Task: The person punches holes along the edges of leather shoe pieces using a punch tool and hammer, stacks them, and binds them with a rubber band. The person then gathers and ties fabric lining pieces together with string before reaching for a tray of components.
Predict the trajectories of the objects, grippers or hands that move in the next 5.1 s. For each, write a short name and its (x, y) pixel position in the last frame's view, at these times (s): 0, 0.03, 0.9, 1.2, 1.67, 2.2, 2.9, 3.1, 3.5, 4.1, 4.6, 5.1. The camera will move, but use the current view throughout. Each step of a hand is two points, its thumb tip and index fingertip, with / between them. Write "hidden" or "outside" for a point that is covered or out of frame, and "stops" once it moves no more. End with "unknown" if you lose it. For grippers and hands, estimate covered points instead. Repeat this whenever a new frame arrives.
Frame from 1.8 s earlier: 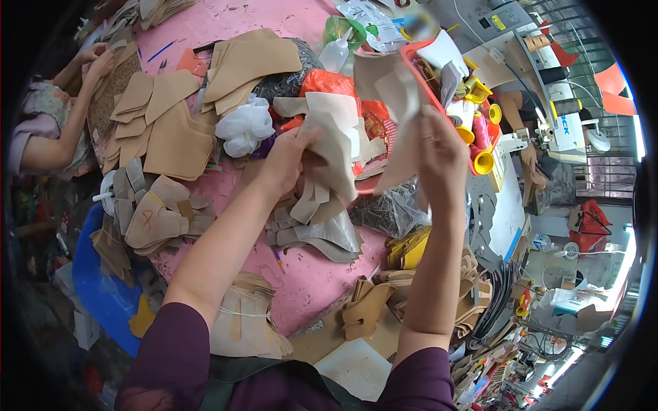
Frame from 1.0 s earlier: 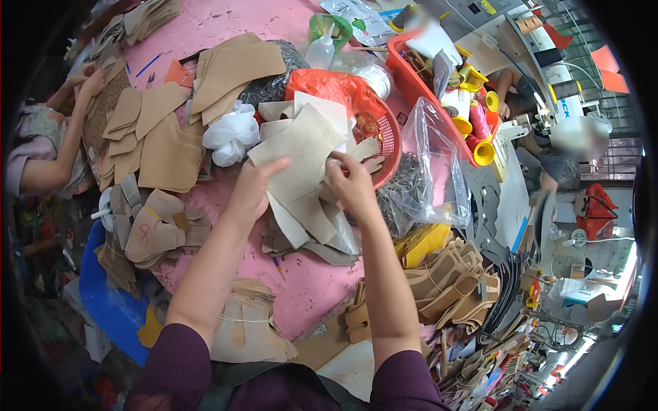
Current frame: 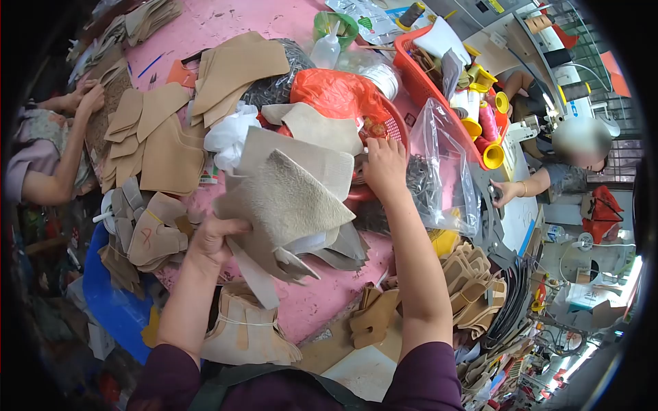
bundle of beige fabric lining pieces: (291, 200) (288, 197) (211, 208) (210, 192) (303, 253) (355, 350) (411, 410) outside outside outside (167, 358) (155, 355)
beige fabric lining piece: (321, 126) (321, 126) (307, 132) (314, 124) hidden hidden hidden hidden hidden hidden hidden hidden
left hand: (241, 224)/(250, 194) (236, 223)/(245, 190) (159, 233)/(170, 181) (156, 232)/(169, 184) (276, 270)/(279, 242) (331, 366)/(338, 339) outside/(423, 397) outside/(406, 403) outside/(347, 402) outside/(275, 410) (181, 377)/(175, 358) (173, 371)/(159, 343)
right hand: (369, 155)/(372, 152) (371, 156)/(374, 153) (331, 134)/(332, 128) (343, 144)/(344, 130) (328, 285)/(336, 254) (398, 378)/(429, 349) outside/(420, 397) outside/(412, 404) outside/(372, 408) (285, 355)/(281, 347) (223, 194)/(234, 195) (248, 184)/(251, 185)

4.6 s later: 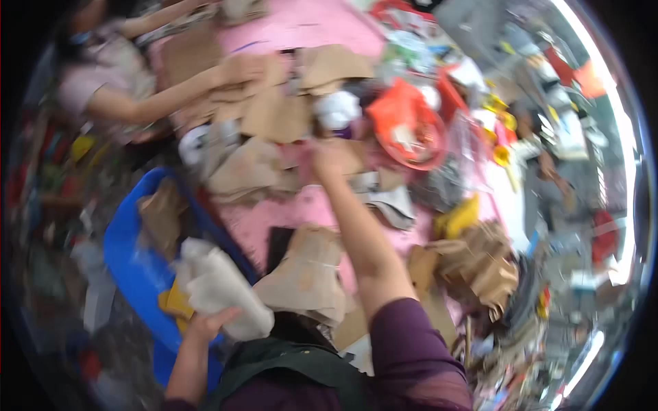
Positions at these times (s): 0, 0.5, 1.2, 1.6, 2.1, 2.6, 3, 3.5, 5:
bundle of beige fabric lining pieces: (221, 290) (223, 271) (432, 304) (463, 334) (443, 300) (426, 366) (392, 357) (520, 391) hidden
thin rubber band: hidden hidden hidden (502, 349) (471, 324) (450, 350) (423, 378) hidden hidden
left hand: (232, 313)/(229, 292) (239, 292)/(233, 259) (420, 333)/(432, 298) (443, 336)/(461, 323) (455, 308)/(452, 287) (400, 361)/(407, 357) (404, 365)/(405, 338) (527, 384)/(533, 366) unknown
right hand: (321, 147)/(326, 151) (335, 147)/(336, 149) (458, 327)/(456, 322) (500, 373)/(505, 353) (470, 359)/(487, 337) outside/(416, 397) (437, 405)/(428, 402) (524, 409)/(539, 399) unknown

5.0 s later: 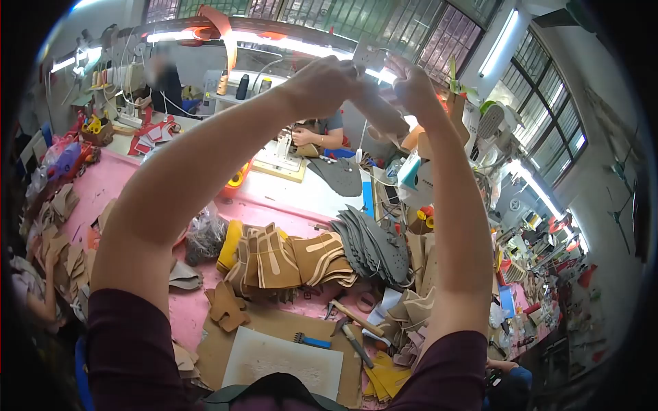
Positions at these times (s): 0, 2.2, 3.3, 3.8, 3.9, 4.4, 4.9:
bundle of beige fabric lining pieces: (376, 106) hidden hidden hidden hidden hidden (340, 71)

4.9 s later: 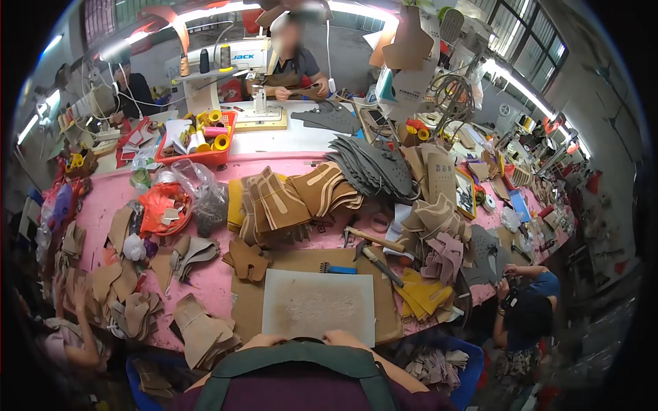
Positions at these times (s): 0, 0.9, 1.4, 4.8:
left hand: (273, 345)/(279, 336) (261, 363)/(267, 354) (276, 361)/(283, 353) (454, 335)/(449, 338)
right hand: (326, 338)/(326, 337) (317, 333)/(318, 331) (319, 334)/(317, 332) (397, 283)/(389, 285)

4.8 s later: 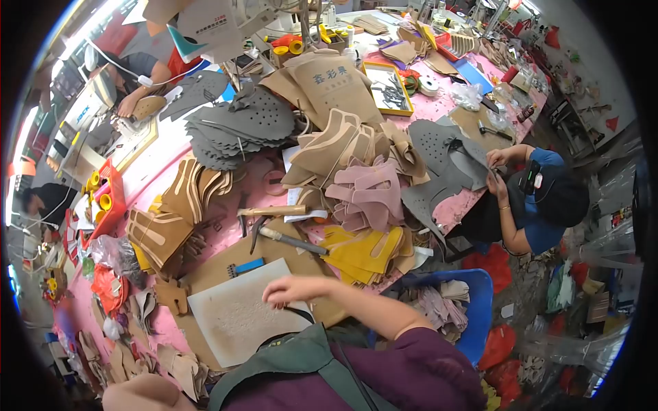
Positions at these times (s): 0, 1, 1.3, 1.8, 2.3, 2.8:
yellow tray of metal punches: (387, 88) (387, 88) (384, 88) (408, 72) (402, 86) (269, 154)
left hand: outside (248, 272)/(247, 263) (254, 273)/(253, 264) (255, 276)/(254, 268) (245, 295)/(244, 280) (227, 319)/(224, 305)
right hand: (278, 287)/(272, 290) (399, 110)/(401, 117) (401, 110)/(403, 116) (427, 104)/(427, 104) (441, 129)/(447, 122) (344, 191)/(340, 166)

